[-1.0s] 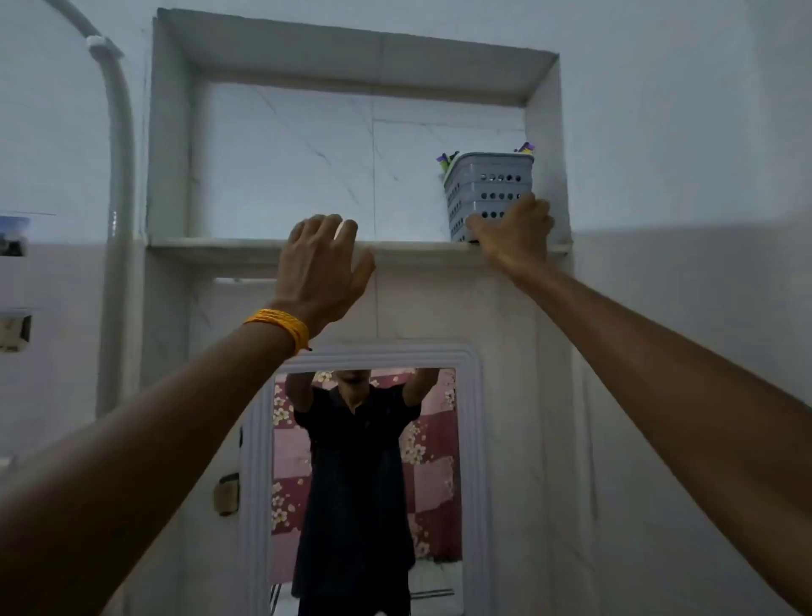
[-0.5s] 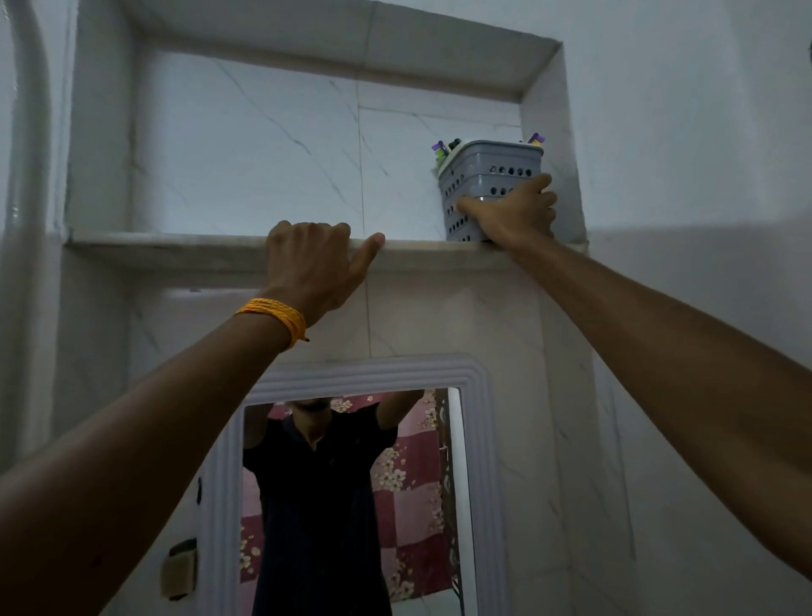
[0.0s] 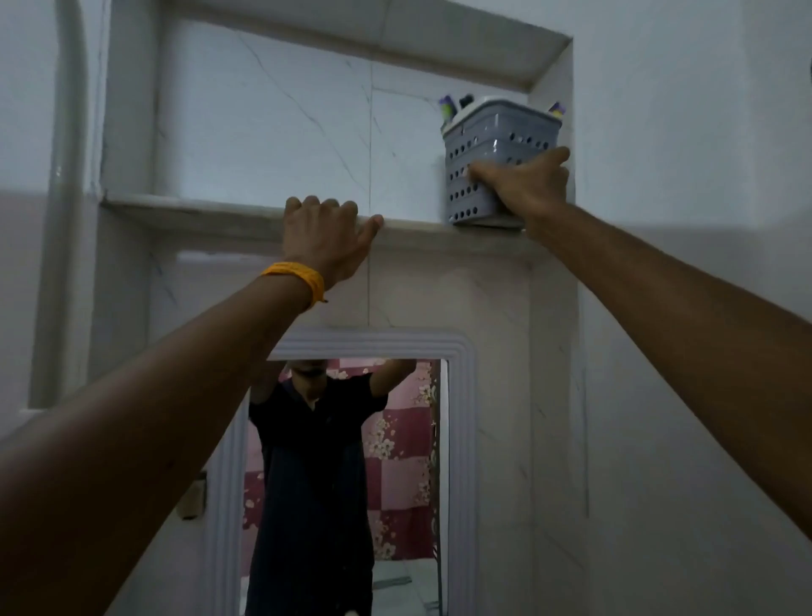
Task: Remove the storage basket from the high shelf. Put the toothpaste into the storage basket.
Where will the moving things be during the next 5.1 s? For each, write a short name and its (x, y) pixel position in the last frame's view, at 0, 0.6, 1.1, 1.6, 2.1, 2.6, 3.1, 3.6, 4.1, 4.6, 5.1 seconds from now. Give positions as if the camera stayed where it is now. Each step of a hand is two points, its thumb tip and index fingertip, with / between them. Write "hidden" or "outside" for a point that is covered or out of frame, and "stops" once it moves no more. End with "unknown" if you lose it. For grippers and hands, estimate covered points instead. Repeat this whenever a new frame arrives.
gray perforated storage basket: (499, 163) (496, 385) outside outside outside outside outside outside outside stops
left hand: (376, 215)/(340, 226) (353, 418)/(343, 395) outside outside outside outside outside outside outside outside outside
right hand: (464, 169)/(533, 161) (463, 408)/(532, 357) outside outside outside outside outside outside outside outside outside

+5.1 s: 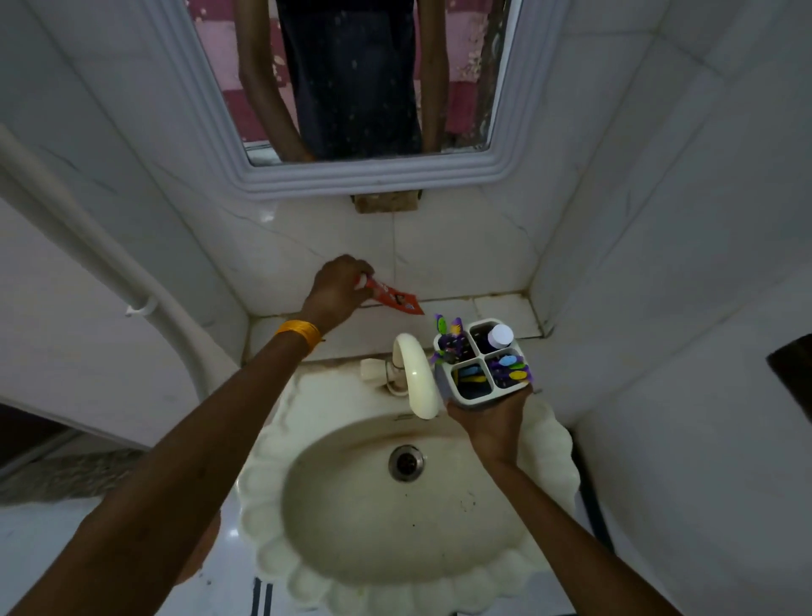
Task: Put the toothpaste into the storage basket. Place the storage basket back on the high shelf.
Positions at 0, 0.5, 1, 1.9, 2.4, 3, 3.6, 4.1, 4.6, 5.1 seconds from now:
gray perforated storage basket: (482, 367) (480, 364) (483, 367) (487, 369) (491, 369) (481, 367) (601, 67) hidden hidden hidden
purple and red toothpaste tube with white cap: (496, 339) (496, 337) (498, 335) (494, 335) (497, 337) (498, 328) outside hidden hidden hidden
orange-red toothpaste tube with red cap: (391, 296) (448, 291) (478, 362) (475, 384) (475, 373) (475, 362) outside hidden hidden hidden
left hand: (375, 292)/(369, 274) (453, 262)/(434, 252) (492, 313)/(473, 309) (488, 350)/(466, 333) (484, 381)/(475, 356) (435, 276)/(418, 264) outside unknown
right hand: (446, 407)/(502, 370) (441, 400)/(483, 366) (436, 390)/(497, 357) (438, 398)/(505, 364) (445, 392)/(500, 365) (443, 388)/(494, 346) (538, 100)/(665, 30) unknown

